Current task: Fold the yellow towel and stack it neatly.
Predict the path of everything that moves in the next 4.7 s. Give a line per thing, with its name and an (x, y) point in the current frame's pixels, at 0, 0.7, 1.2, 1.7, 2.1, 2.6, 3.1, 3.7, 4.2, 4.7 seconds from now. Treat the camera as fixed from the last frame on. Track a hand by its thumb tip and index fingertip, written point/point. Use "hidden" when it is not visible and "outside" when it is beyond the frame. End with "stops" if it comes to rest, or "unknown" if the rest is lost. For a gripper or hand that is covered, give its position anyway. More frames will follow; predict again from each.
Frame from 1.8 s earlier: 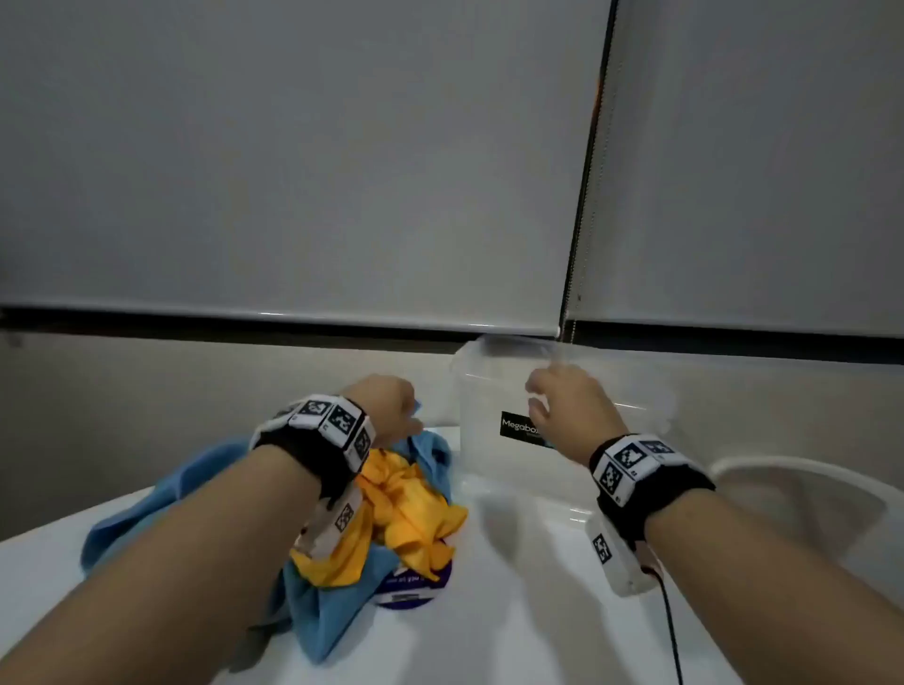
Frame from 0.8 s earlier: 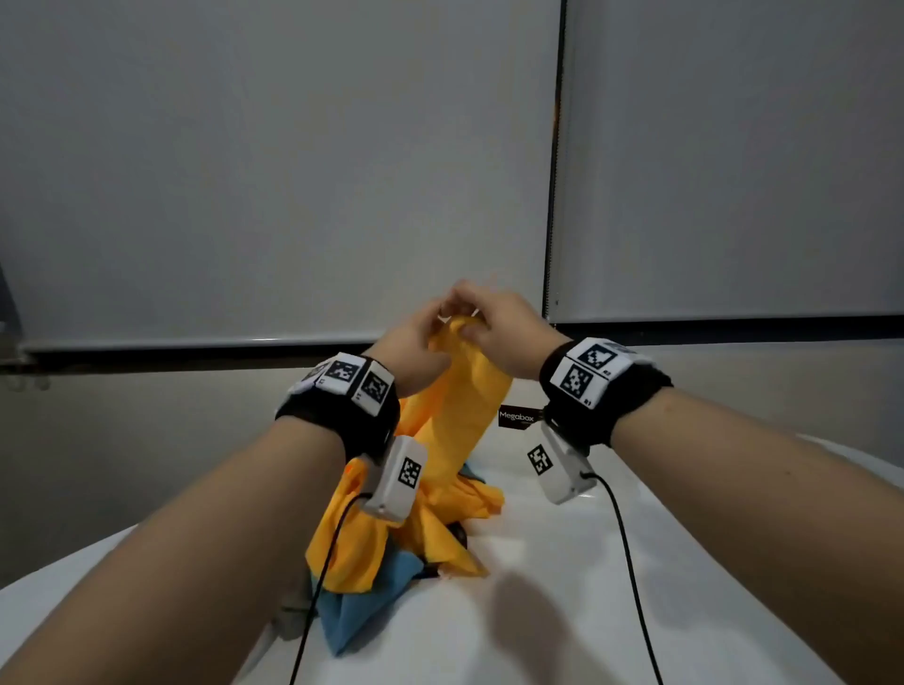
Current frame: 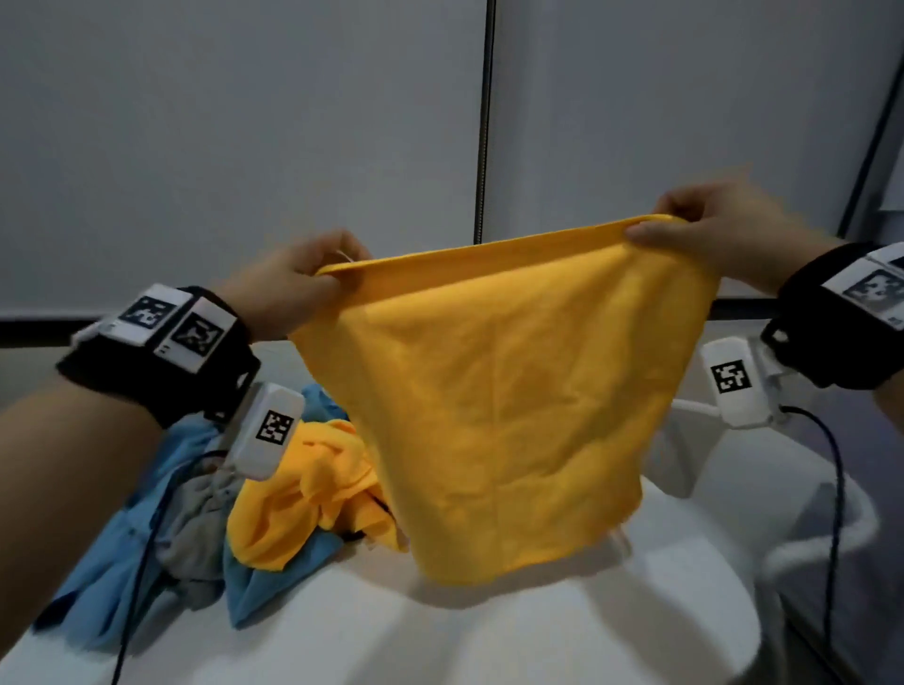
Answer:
yellow towel: (501, 395) (519, 507) (527, 534) (542, 563) (539, 569) (535, 563) (535, 564) (545, 536) (535, 497) (548, 526)
left hand: (348, 289)/(370, 279) (414, 392)/(416, 392) (404, 530)/(411, 526) (376, 610)/(388, 616) (428, 669)/(418, 655) (417, 628)/(420, 634) (414, 618)/(412, 617) (405, 496)/(401, 507) (384, 432)/(381, 440) (370, 441)/(370, 445)
right hand: (623, 227)/(651, 241) (613, 379)/(611, 379) (656, 509)/(659, 501) (698, 561)/(695, 567) (712, 634)/(711, 629) (667, 581)/(670, 582) (684, 610)/(682, 615) (681, 520)/(678, 530) (668, 447)/(682, 453) (707, 469)/(718, 467)

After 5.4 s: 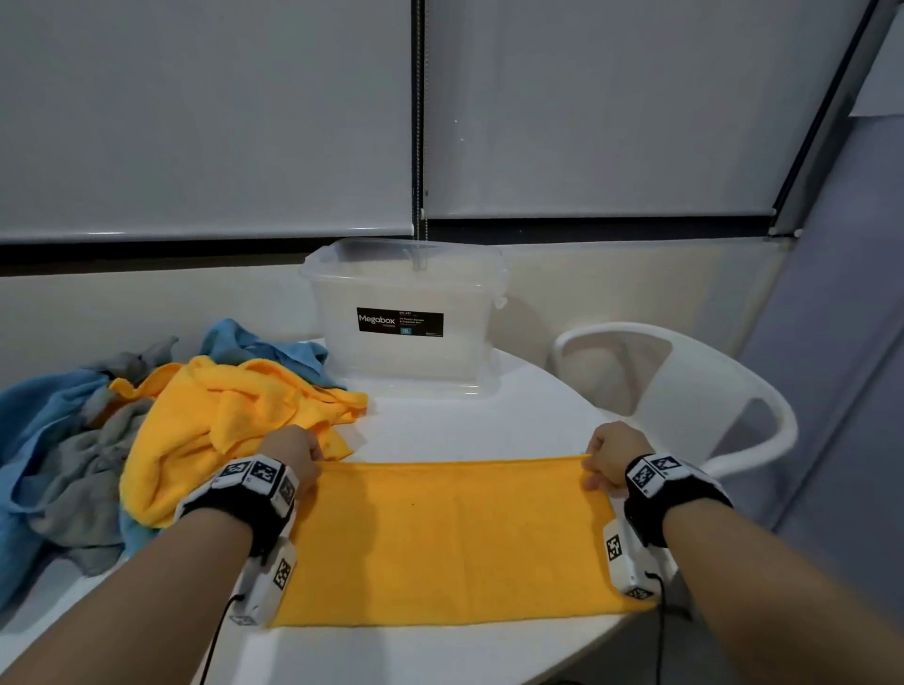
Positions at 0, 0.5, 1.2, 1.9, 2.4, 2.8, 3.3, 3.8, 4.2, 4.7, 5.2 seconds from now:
left hand: (310, 463)/(317, 466) (332, 456)/(327, 445) (401, 573)/(381, 458) (376, 589)/(331, 465) (456, 559)/(440, 503) (410, 594)/(361, 513) (336, 524)/(326, 527) (319, 528)/(281, 514) (316, 521)/(284, 534) (333, 478)/(349, 471) (435, 504)/(441, 457)
right hand: (587, 468)/(589, 463) (579, 443)/(580, 429) (515, 525)/(557, 451) (530, 531)/(591, 460) (463, 575)/(473, 512) (517, 587)/(542, 508) (569, 537)/(578, 515) (587, 521)/(612, 514) (587, 520)/(604, 511) (591, 491)/(592, 470) (477, 501)/(495, 426)

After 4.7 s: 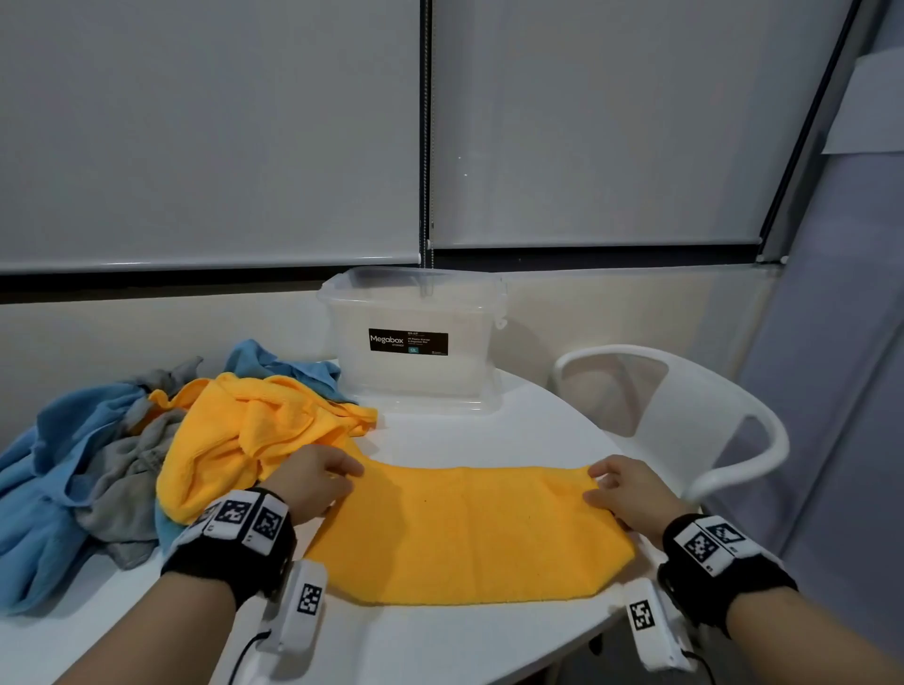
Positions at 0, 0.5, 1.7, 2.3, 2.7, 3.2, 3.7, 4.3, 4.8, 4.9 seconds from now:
yellow towel: (469, 534) (466, 529) (472, 553) (472, 557) (472, 558) (475, 561) (473, 561) (468, 544) stops
left hand: (349, 480)/(363, 474) (442, 506)/(446, 464) (405, 529)/(412, 517) (397, 533)/(403, 528) (397, 526)/(408, 516) (398, 492)/(405, 497) (401, 542)/(406, 543) (473, 547)/(435, 490) (456, 531)/(434, 481) (454, 527)/(431, 481)
right hand: (586, 495)/(587, 476) (480, 503)/(496, 434) (522, 535)/(518, 540) (541, 546)/(541, 535) (538, 524)/(520, 524) (542, 504)/(541, 516) (542, 527)/(535, 544) (462, 542)/(498, 486) (487, 532)/(505, 482) (490, 531)/(508, 484)

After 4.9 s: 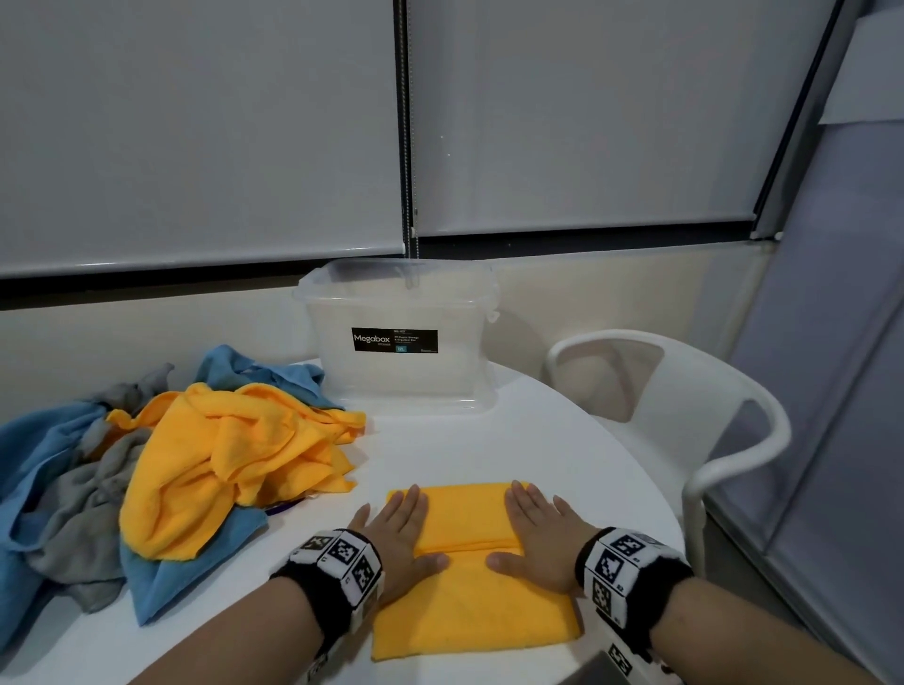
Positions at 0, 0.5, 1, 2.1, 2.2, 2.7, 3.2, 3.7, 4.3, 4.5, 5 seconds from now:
yellow towel: (472, 572) (472, 572) (472, 572) (469, 541) (470, 539) (470, 540) (470, 553) (470, 560) (498, 564) (518, 551) (547, 454)
left hand: (452, 553)/(425, 492) (471, 662)/(449, 533) (417, 636)/(420, 548) (400, 500)/(382, 499) (398, 499)/(380, 494) (394, 509)/(384, 510) (400, 526)/(396, 517) (486, 569)/(453, 511) (457, 568)/(455, 536) (491, 562)/(490, 510) (532, 480)/(524, 434)
right hand: (491, 554)/(507, 491) (478, 664)/(478, 547) (519, 628)/(510, 542) (529, 506)/(532, 522) (528, 506)/(534, 526) (536, 522)/(545, 531) (535, 528)/(553, 535) (487, 566)/(498, 511) (535, 527)/(532, 482) (522, 553)/(537, 535) (570, 462)/(566, 458)

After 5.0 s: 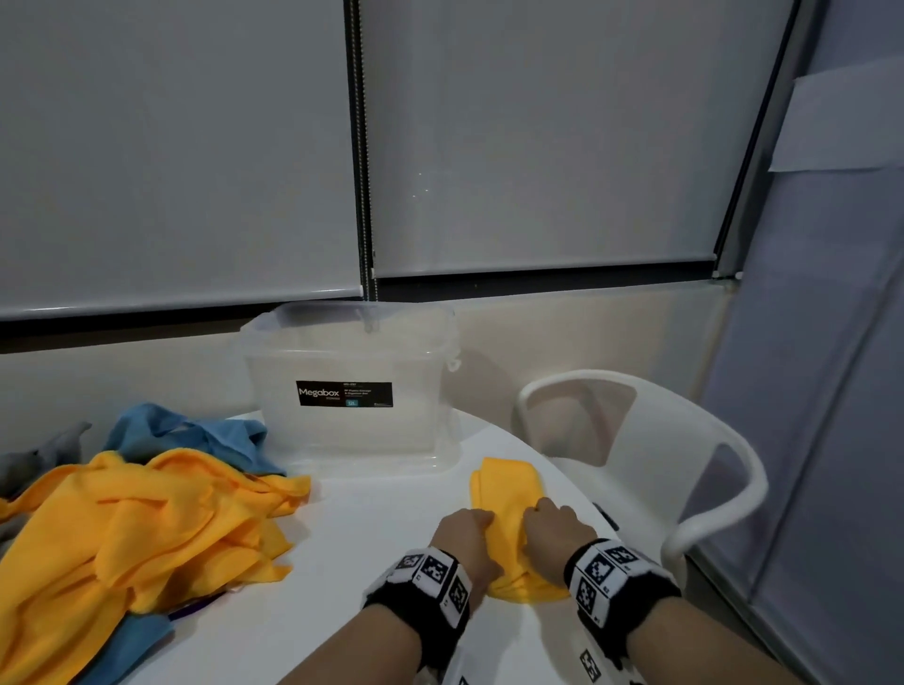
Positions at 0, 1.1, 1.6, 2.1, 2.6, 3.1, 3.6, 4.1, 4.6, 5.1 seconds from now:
yellow towel: (510, 525) (511, 510) (498, 501) (486, 503) (510, 517) stops
yellow towel: (106, 551) (106, 551) (106, 551) (106, 551) (148, 517) (109, 510) (333, 347) (357, 473) (337, 517) (320, 540)
left hand: (494, 558)/(486, 501) (494, 545)/(485, 512) (479, 554)/(477, 515) (455, 534)/(454, 498) (141, 582)/(110, 521) (37, 590)/outside (156, 633)/(174, 509) (175, 607)/(171, 562) (306, 381)/(314, 351) (69, 448)/(53, 464)
right hand: (537, 533)/(533, 525) (516, 527)/(535, 506) (515, 505)/(521, 488) (498, 480)/(485, 472) (211, 516)/(212, 490) (161, 415)/(158, 418) (357, 195)/(353, 181) (345, 318)/(345, 330) (289, 353)/(282, 367) (562, 248)/(571, 265)

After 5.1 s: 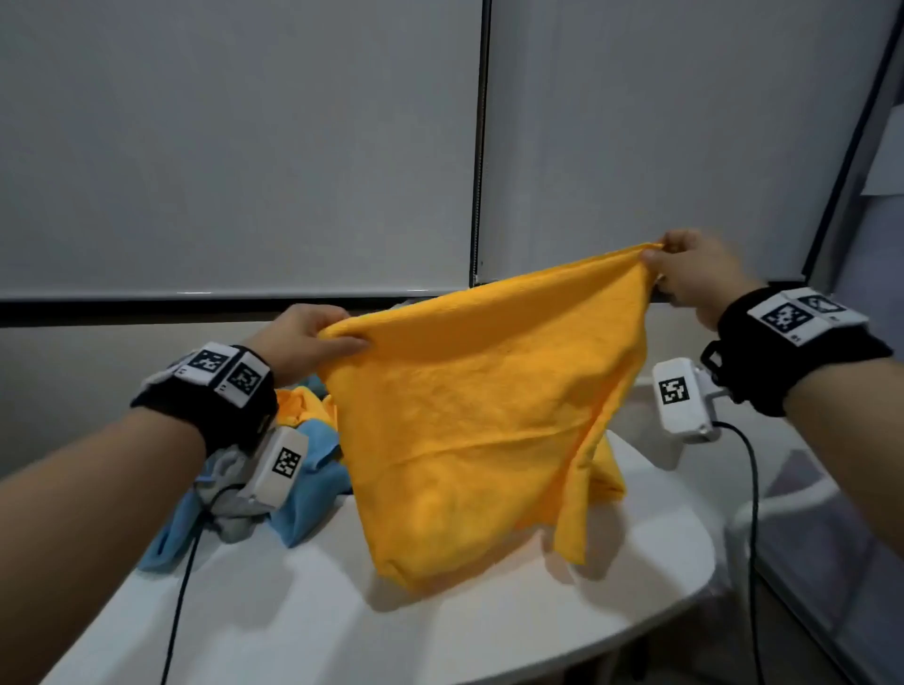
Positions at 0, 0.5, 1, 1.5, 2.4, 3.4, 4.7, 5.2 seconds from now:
yellow towel: (480, 417) (459, 453) (446, 346) (463, 586) (460, 564) (427, 451) (452, 571) (452, 571)
left hand: (370, 341)/(360, 349) (317, 341)/(317, 339) (293, 273)/(294, 259) (304, 586)/(294, 565) (351, 505)/(344, 495) (281, 405)/(285, 406) (372, 498)/(363, 463) (433, 603)/(415, 506)
right hand: (642, 248)/(648, 257) (600, 321)/(594, 320) (620, 289)/(625, 287) (640, 518)/(640, 512) (566, 474)/(554, 480) (571, 400)/(588, 397) (533, 486)/(529, 486) (468, 575)/(491, 503)

